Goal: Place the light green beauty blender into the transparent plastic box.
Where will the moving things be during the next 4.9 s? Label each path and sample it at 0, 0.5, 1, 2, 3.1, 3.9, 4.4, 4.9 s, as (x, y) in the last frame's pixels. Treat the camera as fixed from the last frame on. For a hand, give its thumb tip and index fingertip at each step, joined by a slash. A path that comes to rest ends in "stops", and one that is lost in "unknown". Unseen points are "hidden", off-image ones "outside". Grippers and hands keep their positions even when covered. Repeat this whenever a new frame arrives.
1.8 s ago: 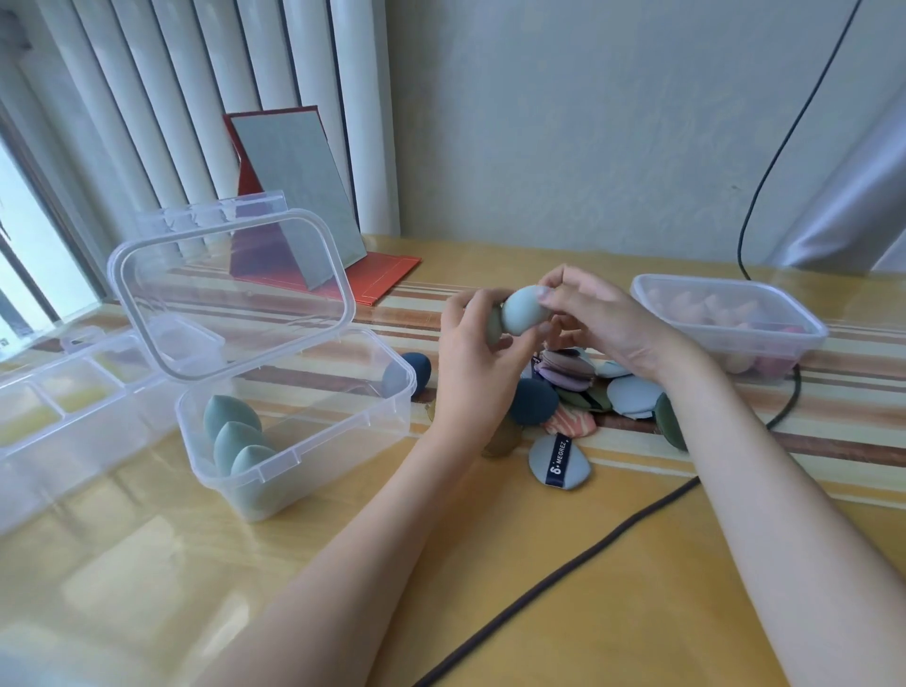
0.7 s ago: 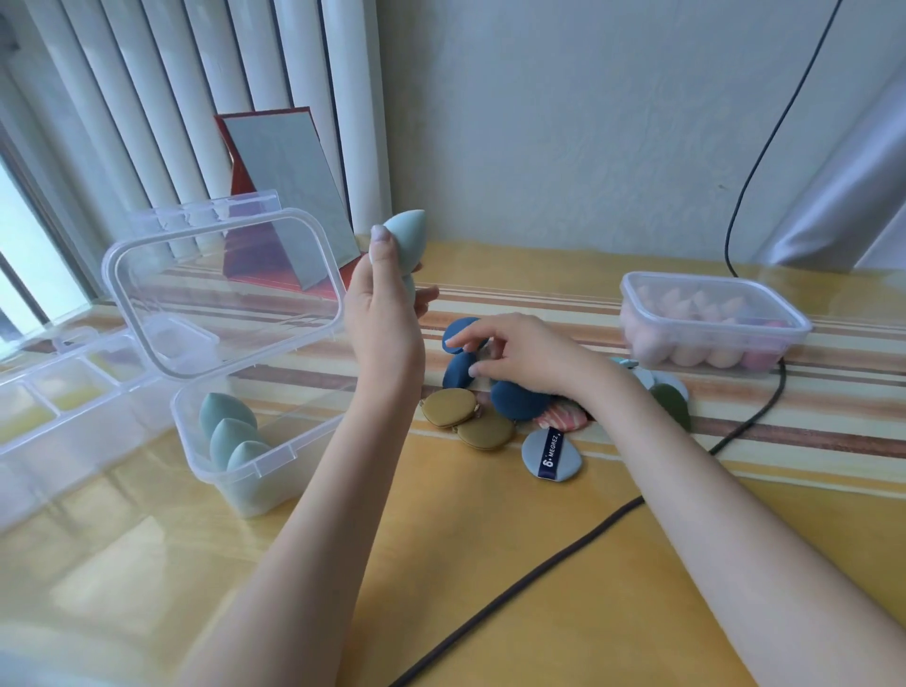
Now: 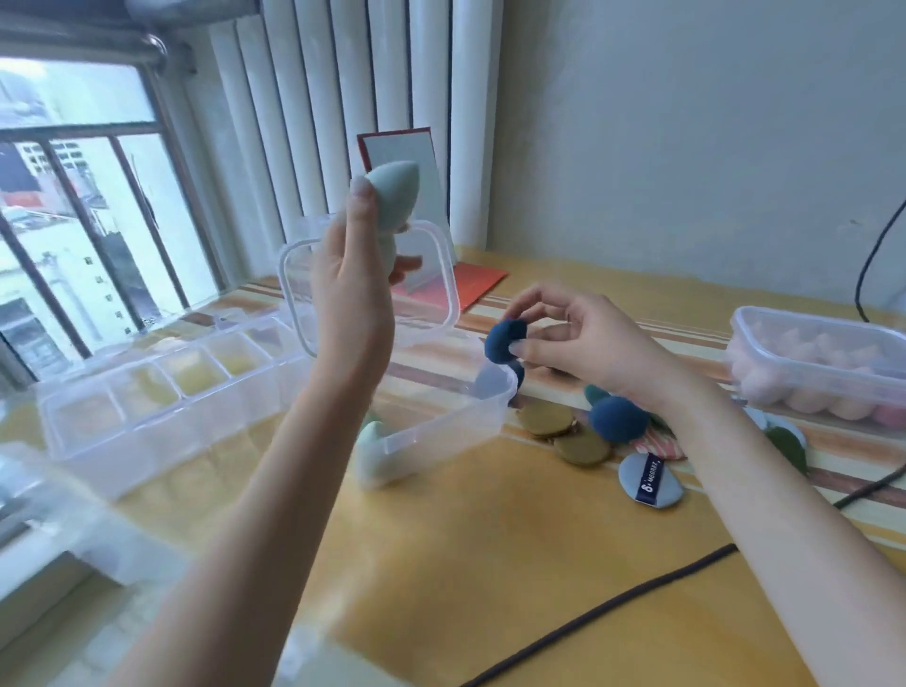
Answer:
light green beauty blender: (392, 193) (337, 283) (371, 294) (389, 325) (374, 355) (415, 354) (414, 432) (396, 440)
light green beauty blender: (385, 254) (369, 298) (355, 335) hidden (388, 414) (388, 413) (385, 418) hidden
dark blue beauty blender: (505, 340) (404, 411) (387, 398) (369, 390) stops
left hand: (354, 187)/(400, 198) (314, 270)/(353, 275) (346, 280)/(382, 290) (384, 308)/(400, 331) (393, 398)/(393, 352) (396, 400)/(382, 331) (399, 398)/(388, 346) (396, 401)/(394, 356)
right hand: (505, 347)/(505, 323) (410, 411)/(407, 392) (395, 396)/(396, 383) (399, 326)/(386, 314) (396, 405)/(384, 370) (420, 381)/(404, 343) (428, 441)/(399, 412) (417, 437)/(406, 419)

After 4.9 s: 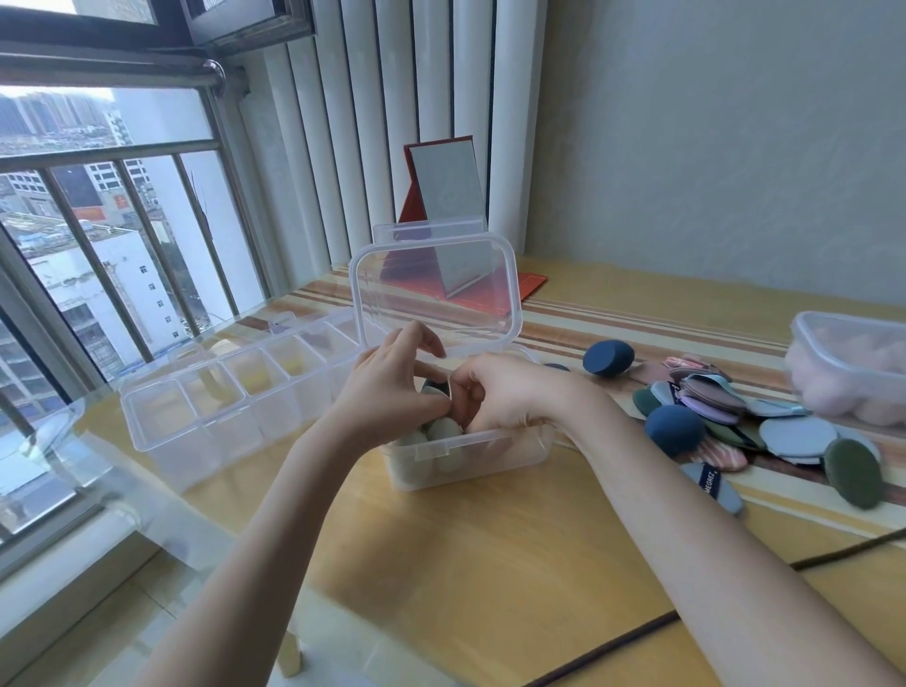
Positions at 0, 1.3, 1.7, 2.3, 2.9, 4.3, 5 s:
light green beauty blender: (446, 442) (489, 448) (489, 448) (489, 448) (489, 448) (451, 450) (453, 447)
light green beauty blender: hidden (452, 414) (451, 424) (445, 413) (439, 410) stops
left hand: (448, 404)/(445, 359) (392, 360)/(426, 343) (421, 390)/(442, 373) (409, 374)/(436, 377) (442, 408)/(450, 374) (432, 407)/(448, 390) (429, 391)/(450, 381)
right hand: (467, 440)/(456, 422) (437, 378)/(435, 385) (427, 409)/(441, 390) (444, 426)/(440, 385) (442, 421)/(444, 394) (459, 448)/(430, 435) (450, 411)/(460, 398)

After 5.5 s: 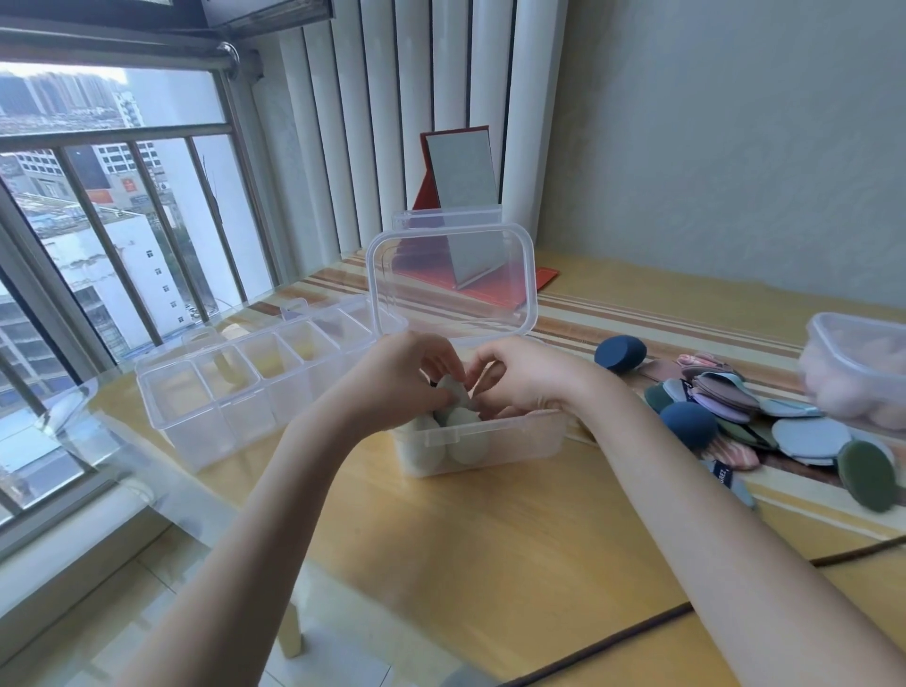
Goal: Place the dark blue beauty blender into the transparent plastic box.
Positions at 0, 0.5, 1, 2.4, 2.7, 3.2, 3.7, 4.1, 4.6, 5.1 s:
dark blue beauty blender: (620, 354) (620, 354) (620, 354) hidden hidden (660, 330) (578, 318) (505, 368) (488, 379) (482, 387)
dark blue beauty blender: (567, 372) (567, 372) (567, 372) (624, 285) (626, 288) (630, 294) (542, 269) (497, 307) (494, 327) (499, 351)
dark blue beauty blender: (688, 425) (688, 425) (688, 425) (652, 344) (620, 334) (587, 320) (486, 268) (460, 296) (452, 292) (468, 316)
left hand: (450, 391)/(459, 383) (425, 329)/(468, 324) (714, 423)/(720, 375) (686, 335)/(648, 289) (656, 325)/(623, 286) (620, 323)/(594, 276) (530, 274)/(506, 228) (487, 307)/(470, 267) (492, 304)/(473, 278) (500, 334)/(489, 309)
right hand: (470, 408)/(461, 388) (529, 308)/(510, 278) (767, 383)/(726, 383) (625, 290)/(601, 280) (596, 296)/(566, 310) (663, 246)/(619, 320) (567, 300)/(564, 297) (487, 354)/(494, 338) (475, 364)/(496, 339) (513, 366)/(490, 331)

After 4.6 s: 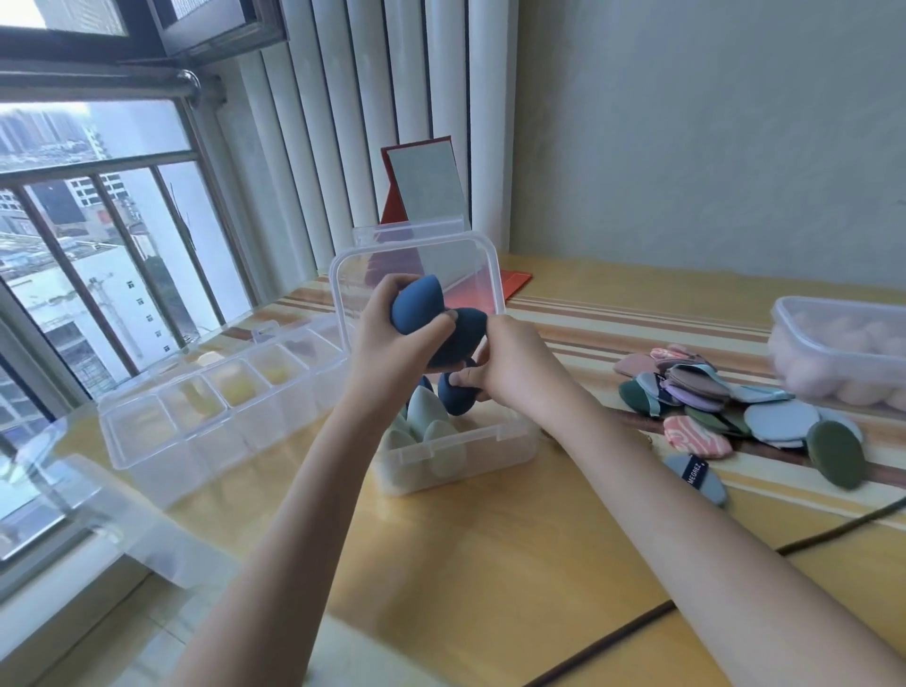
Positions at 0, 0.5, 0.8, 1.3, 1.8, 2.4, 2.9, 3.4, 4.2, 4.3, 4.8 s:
dark blue beauty blender: (457, 390) (437, 374) stops
dark blue beauty blender: (457, 337) (468, 360) (471, 363) (481, 363) (455, 389) (456, 400) (461, 407) (457, 404) hidden hidden hidden
dark blue beauty blender: (418, 305) (437, 327) (439, 326) (433, 318) (435, 321) (448, 340) (460, 351) (469, 353) (467, 422) stops
left hand: (455, 314)/(436, 289) (467, 343)/(454, 319) (467, 339)/(452, 316) (458, 328)/(439, 313) (464, 332)/(443, 319) (469, 372)/(450, 316) (477, 388)/(455, 333) (465, 394)/(459, 350) (450, 390)/(463, 370) (449, 388)/(461, 368) (461, 387)/(466, 368)
right hand: (447, 374)/(467, 347) (484, 373)/(460, 340) (470, 366)/(453, 346) (483, 370)/(446, 349) (452, 414)/(448, 362) (458, 403)/(459, 372) (437, 347)/(446, 349) (470, 363)/(448, 339) (485, 413)/(456, 413) (478, 404)/(445, 421) (450, 379)/(466, 386)

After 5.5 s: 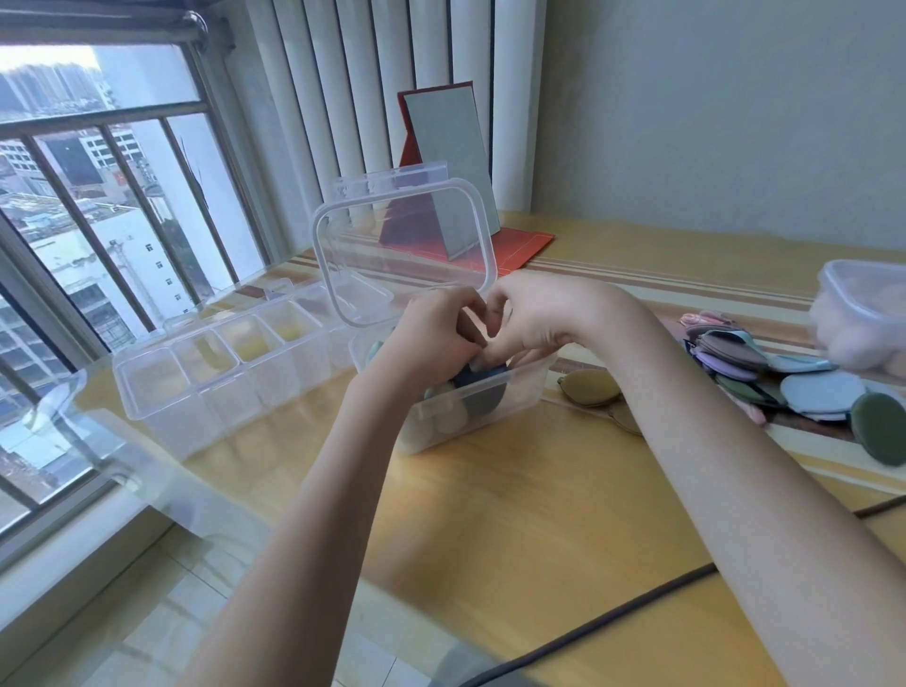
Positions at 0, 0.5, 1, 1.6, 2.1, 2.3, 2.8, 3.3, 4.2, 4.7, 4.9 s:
dark blue beauty blender: (481, 388) (483, 388) (485, 384) (500, 387) (502, 386) (507, 381) (505, 388) (518, 383) stops
left hand: (469, 355)/(484, 326) (475, 348)/(479, 329) (372, 316)/(367, 299) (374, 311)/(382, 299) (384, 311)/(383, 303) (384, 311)/(380, 304) (391, 314)/(378, 306) (375, 308)/(354, 288) (386, 310)/(370, 300) (392, 296)/(374, 283) (391, 305)/(375, 298)
right hand: (467, 371)/(484, 343) (476, 354)/(486, 345) (451, 339)/(477, 352) (466, 351)/(500, 342) (466, 386)/(485, 332) (477, 335)/(505, 334) (481, 389)/(485, 346) (505, 321)/(492, 333) (494, 307)/(502, 303) (514, 246)/(537, 234) (479, 268)/(501, 264)

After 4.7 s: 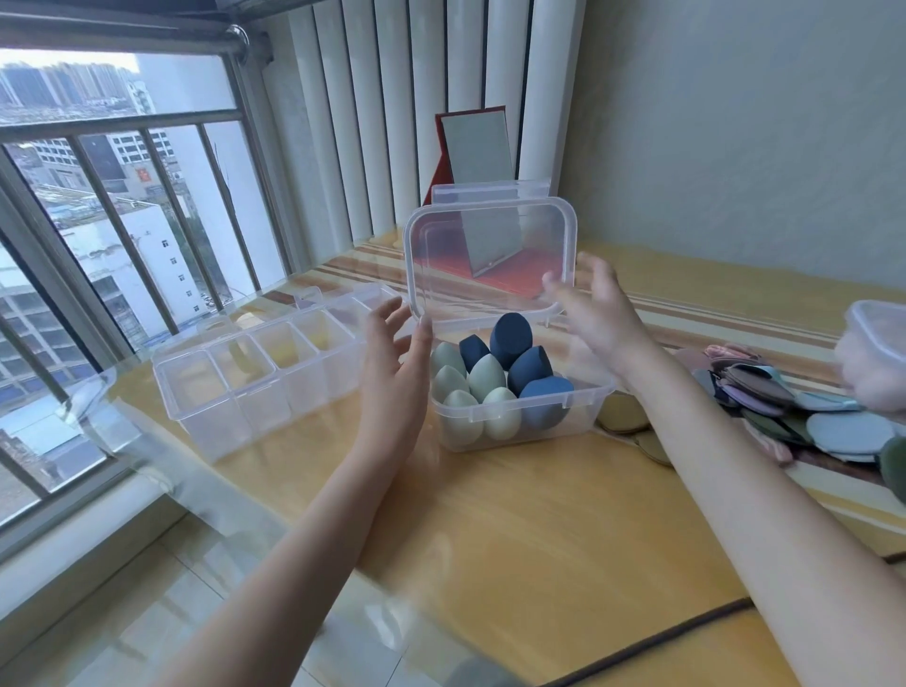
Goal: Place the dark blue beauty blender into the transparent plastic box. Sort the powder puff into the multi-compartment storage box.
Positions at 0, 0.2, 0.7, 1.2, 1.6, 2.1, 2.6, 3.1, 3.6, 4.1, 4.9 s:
light green beauty blender: (487, 377) (487, 377) (487, 377) (487, 377) (487, 377) (487, 377) (487, 377) outside outside hidden hidden
dark blue beauty blender: (473, 351) (473, 351) (473, 351) (473, 351) (473, 351) (473, 351) (473, 351) outside outside hidden hidden
dark blue beauty blender: (511, 339) (511, 339) (506, 351) (530, 352) (530, 352) (530, 352) (530, 352) outside outside hidden hidden
dark blue beauty blender: (529, 368) (529, 368) (529, 368) (529, 368) (529, 368) (529, 368) (529, 368) outside outside hidden hidden
dark blue beauty blender: (545, 402) (545, 402) (545, 402) (545, 402) (545, 402) (545, 402) (545, 402) outside outside hidden hidden
transparent plastic box with hinged lid: (515, 387) (515, 387) (515, 387) (515, 387) (520, 386) (516, 396) (529, 387) (862, 291) outside outside outside
clear multi-compartment storage box: (278, 371) (278, 371) (278, 371) (278, 371) (278, 371) (278, 371) (278, 371) (278, 371) (278, 371) (278, 371) (344, 346)
left hand: (429, 314)/(409, 299) (426, 321)/(410, 313) (428, 325)/(428, 332) (425, 332)/(411, 325) (414, 324)/(412, 316) (510, 416)/(491, 373) (511, 440)/(474, 341) (887, 341)/(787, 223) outside/(877, 241) (632, 363)/(651, 289) (310, 400)/(264, 408)
right hand: (547, 271)/(568, 259) (513, 290)/(534, 287) (495, 346)/(520, 344) (541, 297)/(535, 322) (642, 200)/(579, 216) (559, 394)/(541, 348) (572, 375)/(596, 317) outside outside outside/(890, 245) (423, 314)/(424, 325)

